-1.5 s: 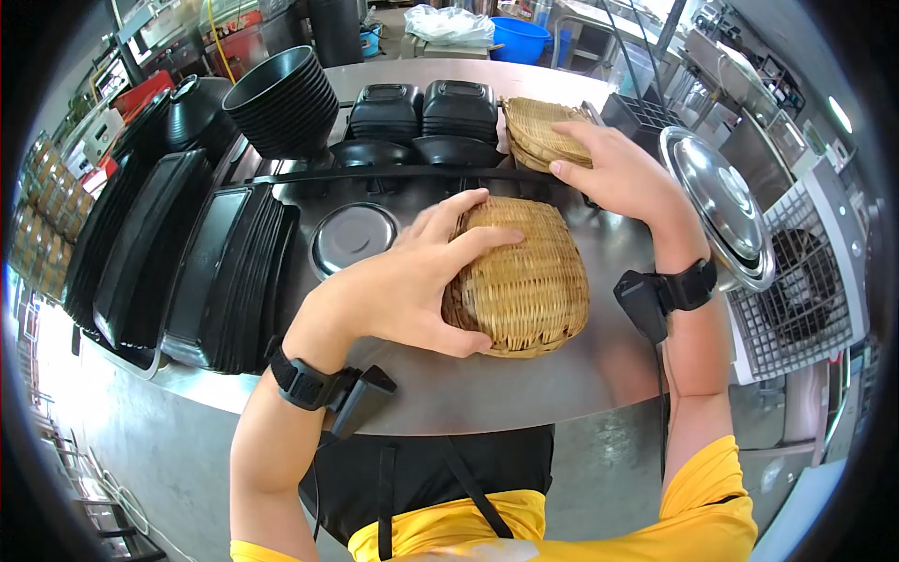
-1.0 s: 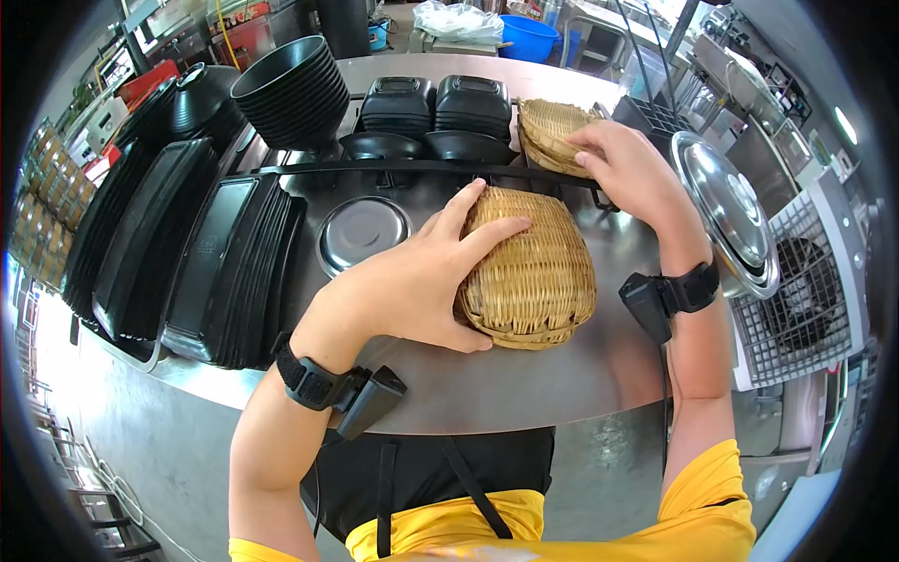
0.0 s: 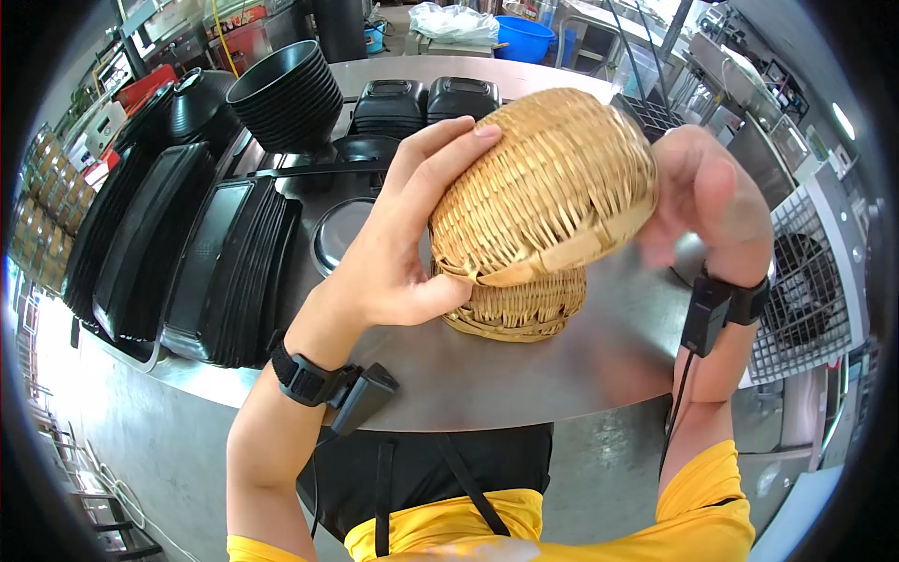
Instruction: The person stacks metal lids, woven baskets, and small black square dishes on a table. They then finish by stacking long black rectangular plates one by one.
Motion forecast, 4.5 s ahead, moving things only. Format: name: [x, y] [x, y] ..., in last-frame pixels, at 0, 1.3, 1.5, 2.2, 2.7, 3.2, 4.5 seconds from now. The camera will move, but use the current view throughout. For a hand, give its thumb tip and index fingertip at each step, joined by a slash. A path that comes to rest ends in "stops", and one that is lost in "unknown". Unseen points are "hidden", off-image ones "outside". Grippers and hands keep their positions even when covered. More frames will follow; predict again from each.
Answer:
stack of woven baskets: [517, 302] [517, 302] [517, 302] [517, 302] [447, 346] [457, 339] hidden
woven basket: [545, 185] [513, 266] [503, 262] hidden hidden hidden hidden
woven basket: hidden [555, 48] [590, 108] [514, 263] [515, 252] [524, 248] [510, 249]
left hand: [474, 282]/[488, 133] [482, 343]/[509, 233] [489, 335]/[495, 221] [483, 250]/[489, 183] [481, 243]/[480, 175] [488, 235]/[485, 176] [493, 231]/[455, 166]
right hand: [697, 172]/[665, 219] [599, 99]/[585, 73] [651, 155]/[603, 122] [619, 282]/[598, 272] [566, 277]/[573, 223] [576, 278]/[579, 227] [585, 273]/[571, 196]

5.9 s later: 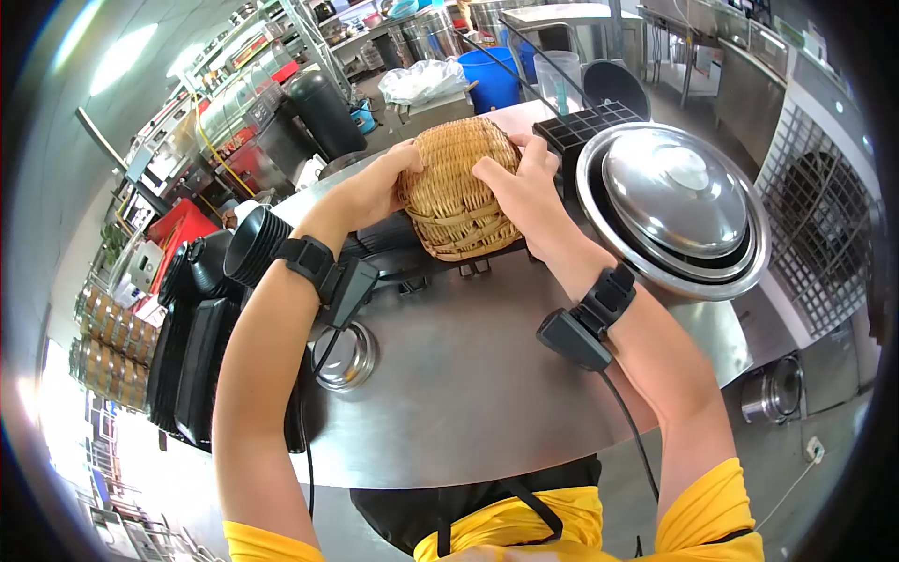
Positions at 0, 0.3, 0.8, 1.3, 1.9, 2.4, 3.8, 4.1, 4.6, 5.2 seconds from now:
woven basket: [458, 174] [461, 189] [482, 165] [472, 193] stops
small black square dish: [335, 229] [335, 229] [335, 229] hidden hidden [344, 228] [344, 229] [338, 228] [323, 214] [369, 351]
left hand: [424, 163]/[444, 147] [422, 184]/[430, 158] [500, 230]/[489, 158] [437, 238]/[433, 166] [367, 247]/[376, 185] [337, 263]/[356, 206] [343, 264]/[351, 210] [341, 259]/[347, 206] [324, 241]/[336, 193] [367, 387]/[359, 324]
right hand: [477, 168]/[516, 144] [472, 183]/[502, 154] [469, 172]/[481, 138] [476, 172]/[477, 156] [406, 405]/[400, 401] [405, 382]/[394, 382] [404, 372]/[391, 372] [402, 374]/[392, 374] [401, 372]/[391, 373] [402, 362]/[397, 343]

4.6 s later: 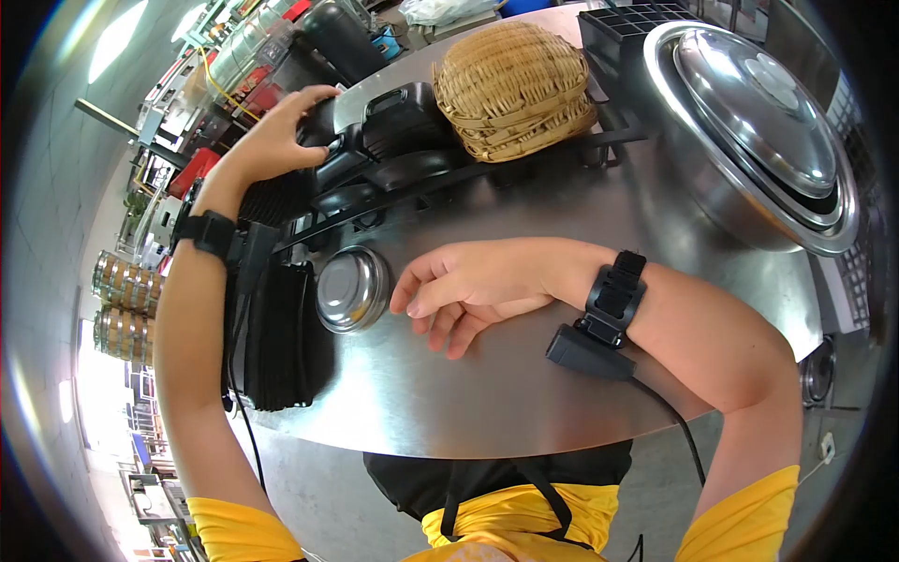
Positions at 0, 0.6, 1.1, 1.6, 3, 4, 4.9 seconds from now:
small black square dish: [317, 124] [370, 287] [426, 290] [432, 292] hidden hidden hidden
small black square dish: [344, 152] [344, 152] [344, 152] [342, 149] [444, 292] [441, 299] [441, 299]
small black square dish: hidden hidden hidden hidden [334, 162] [352, 146] [358, 150]
left hand: [320, 155]/[334, 97] [368, 334]/[356, 252] [416, 338]/[405, 261] [340, 177]/[340, 116] [416, 343]/[424, 262] [357, 181]/[362, 124] [359, 182]/[369, 135]
right hand: [410, 316]/[400, 315] [411, 302]/[412, 274] [435, 218]/[430, 217] [435, 233]/[428, 234] [421, 207]/[429, 233] [419, 219]/[431, 238] [423, 226]/[432, 236]

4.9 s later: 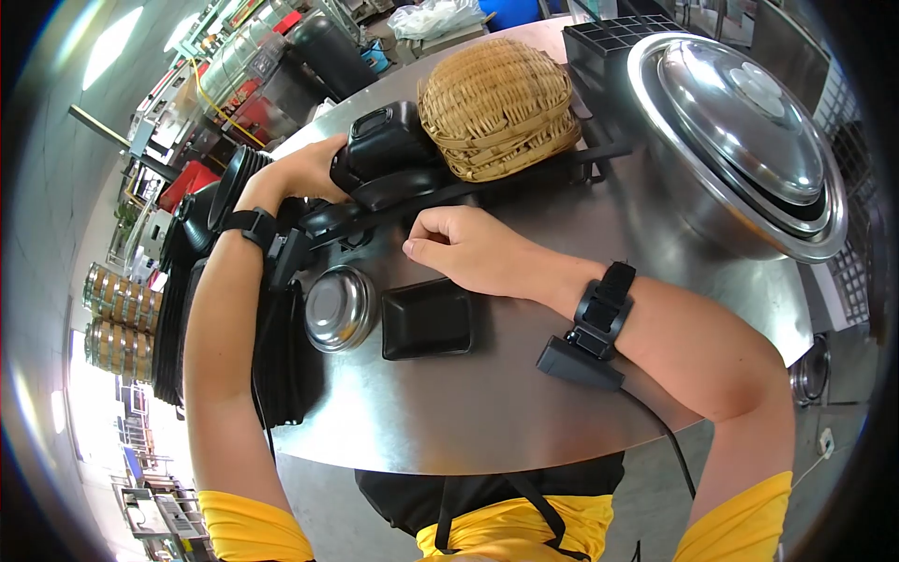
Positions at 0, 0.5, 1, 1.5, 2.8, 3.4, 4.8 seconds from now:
stack of round metal lids: [341, 308] [341, 308] [341, 308] [341, 308] [341, 308] [322, 306] [323, 303]
small black square dish: [427, 319] [427, 319] [427, 319] [427, 319] [427, 319] [427, 319] [480, 289]
small black square dish: [344, 169] [339, 166] [336, 162] [327, 158] [347, 394] [347, 394] [398, 362]
left hand: [345, 201]/[355, 154] [338, 194]/[347, 166] [333, 205]/[348, 162] [323, 194]/[331, 152] [331, 399]/[342, 338] [318, 338]/[338, 295] [400, 380]/[391, 339]
right hand: [408, 247]/[417, 257] [408, 248]/[419, 258] [414, 251]/[422, 259] [413, 252]/[420, 258] [413, 256]/[422, 263] [413, 252]/[424, 261] [500, 276]/[460, 251]

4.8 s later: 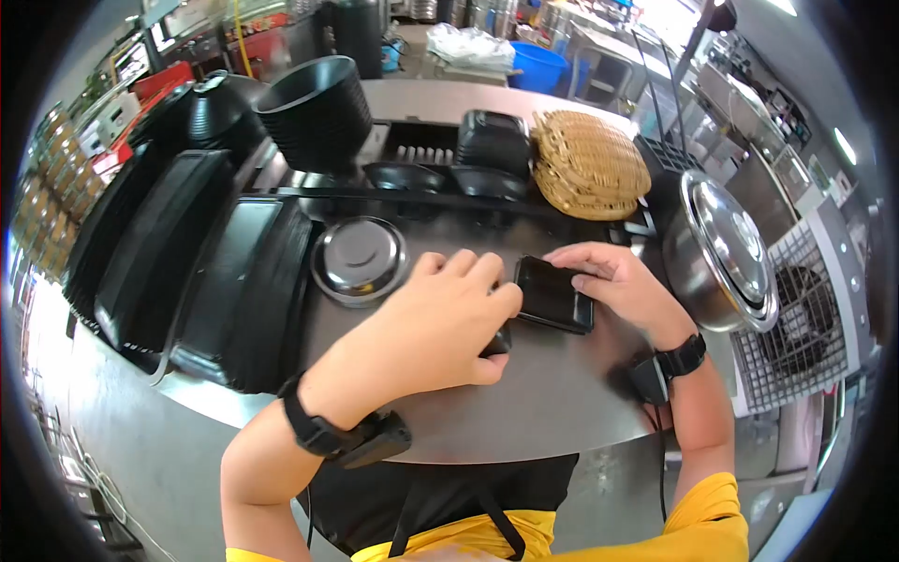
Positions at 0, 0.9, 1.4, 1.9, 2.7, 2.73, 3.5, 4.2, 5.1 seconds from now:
small black square dish: [555, 294] [554, 297] [582, 288] hidden hidden hidden hidden hidden hidden
small black square dish: [489, 337] [461, 279] [539, 315] [557, 294] [555, 302] [557, 301] [551, 281] hidden hidden
small black square dish: hidden [516, 307] [496, 316] [482, 322] [489, 284] [498, 282] [549, 313] [560, 307] [552, 304]
left hand: [490, 355]/[500, 311] [507, 338]/[505, 240] [518, 363]/[537, 287] [479, 356]/[497, 284] [521, 353]/[470, 225] [519, 363]/[475, 232] [486, 366]/[507, 272] [488, 359]/[514, 266] [478, 363]/[504, 272]
right hand: [576, 288]/[551, 258] [571, 281]/[551, 260] [573, 291]/[547, 268] [568, 298]/[552, 261] [573, 294]/[544, 269] [575, 291]/[544, 266] [566, 298]/[543, 266] [582, 339]/[558, 277] [579, 349]/[568, 320]

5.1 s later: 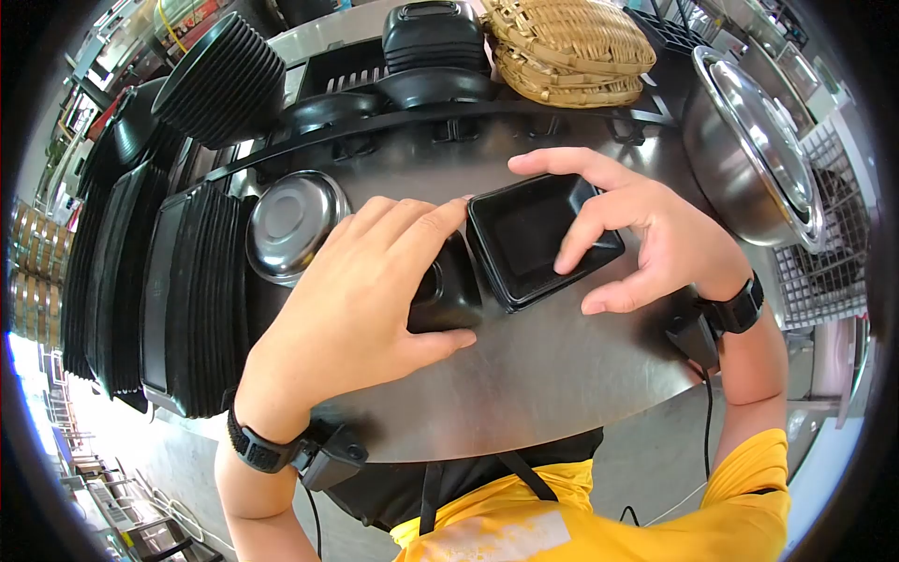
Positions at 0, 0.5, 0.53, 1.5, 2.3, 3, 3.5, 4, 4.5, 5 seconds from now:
small black square dish: [441, 285] [348, 238] [349, 237] [553, 236] [550, 237] hidden hidden hidden hidden hidden
small black square dish: hidden [454, 279] [454, 279] [454, 279] [387, 245] [563, 232] [551, 235] [582, 233] hidden hidden
small black square dish: hidden hidden hidden hidden [452, 283] [452, 283] [424, 287] [436, 208] [535, 239] [519, 286]
left hand: [450, 335]/[460, 203] [388, 284]/[332, 125] [386, 290]/[311, 119] [491, 332]/[475, 181] [408, 296]/[411, 166] [482, 329]/[484, 201] [427, 343]/[428, 231] [433, 320]/[276, 104] [501, 295]/[471, 164] [468, 265]/[463, 213]
right hand: [591, 299]/[568, 259] [581, 287]/[536, 148] [579, 288]/[534, 150] [594, 303]/[531, 148] [575, 308]/[532, 171] [596, 330]/[539, 126] [582, 310]/[530, 171] [572, 312]/[529, 155] [590, 271]/[532, 145] [580, 327]/[516, 206]

